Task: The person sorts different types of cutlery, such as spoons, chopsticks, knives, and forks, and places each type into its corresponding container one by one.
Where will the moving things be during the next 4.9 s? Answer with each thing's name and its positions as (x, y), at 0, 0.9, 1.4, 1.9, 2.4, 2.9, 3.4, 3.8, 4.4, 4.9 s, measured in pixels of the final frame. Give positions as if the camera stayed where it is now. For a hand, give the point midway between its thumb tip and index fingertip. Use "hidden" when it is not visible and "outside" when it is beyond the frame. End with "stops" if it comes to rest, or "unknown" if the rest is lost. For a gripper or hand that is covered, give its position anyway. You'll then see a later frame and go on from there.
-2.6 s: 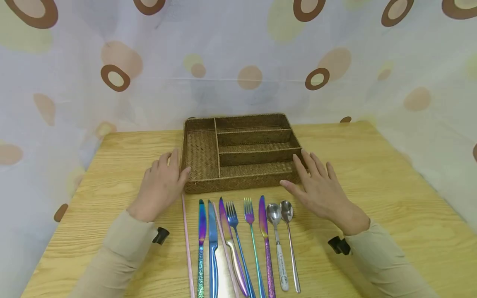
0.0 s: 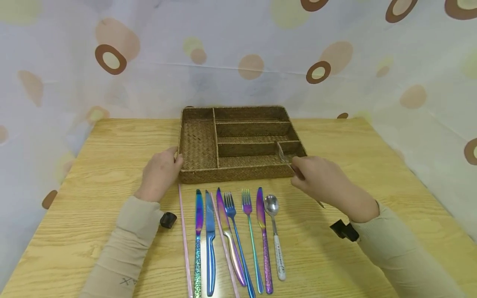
slim all-metal silver spoon: (300, 175) (267, 152) (264, 160) (262, 165) (262, 165) (257, 165) stops
right hand: (303, 177) (272, 153) (267, 157) (264, 156) (266, 155) (271, 153) (274, 174) (276, 203) (281, 223) (286, 222)

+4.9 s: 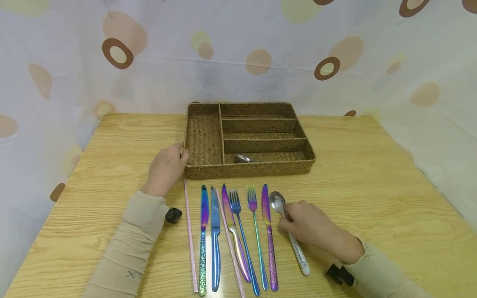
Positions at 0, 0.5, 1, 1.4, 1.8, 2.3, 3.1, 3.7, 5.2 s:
spoon with white patterned handle: (290, 233) (297, 215) (304, 172) (292, 155) (282, 155) (277, 154) (275, 157) stops
right hand: (292, 220) (294, 203) (292, 169) (281, 155) (272, 155) (271, 154) (271, 153) (274, 152) (275, 225)

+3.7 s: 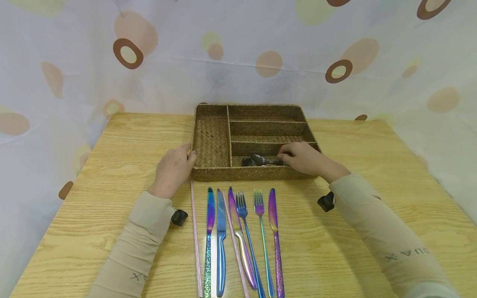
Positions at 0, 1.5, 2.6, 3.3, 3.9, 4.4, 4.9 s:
iridescent knife with textured purple handle: (277, 241) (276, 240) (287, 241) (294, 239) (299, 239) (302, 234) (309, 232)
right hand: (282, 156) (282, 231) (292, 235) (295, 236) (301, 232) (303, 226) (308, 223)

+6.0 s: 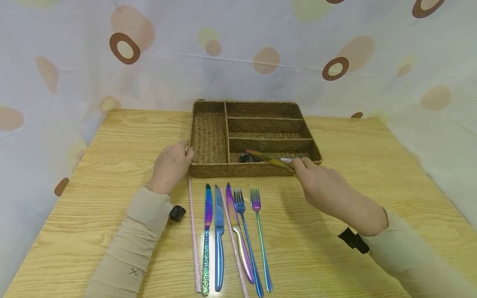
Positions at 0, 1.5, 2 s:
iridescent knife with textured purple handle: (302, 173) (276, 130) (272, 137)
right hand: (302, 174) (274, 133) (270, 133)

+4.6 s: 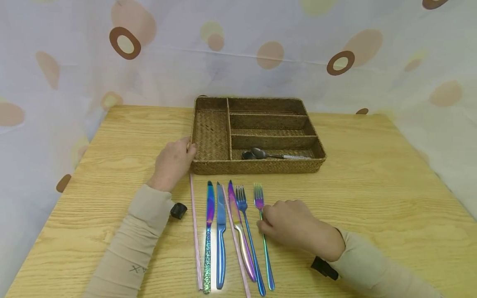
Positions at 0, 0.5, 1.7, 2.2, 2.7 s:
iridescent purple-green fork: (264, 234) (279, 232) (297, 170) (287, 123) (276, 109)
right hand: (272, 221) (280, 221) (289, 168) (279, 127) (270, 111)

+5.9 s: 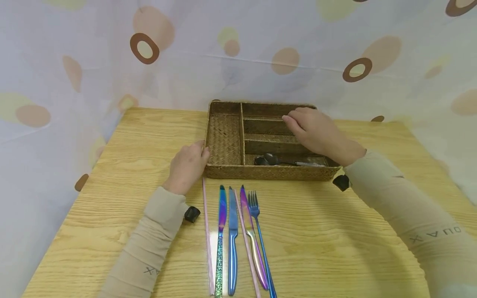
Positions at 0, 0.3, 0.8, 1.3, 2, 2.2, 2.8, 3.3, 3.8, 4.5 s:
blue metallic fork: (262, 243) (262, 243) (262, 243) (262, 244) (282, 245) (285, 243) (292, 241) (298, 195) (310, 162) (304, 118)
right hand: (293, 126) (290, 152) (271, 214) (266, 235) (276, 236) (279, 235) (288, 232) (299, 192) (297, 154) (295, 117)

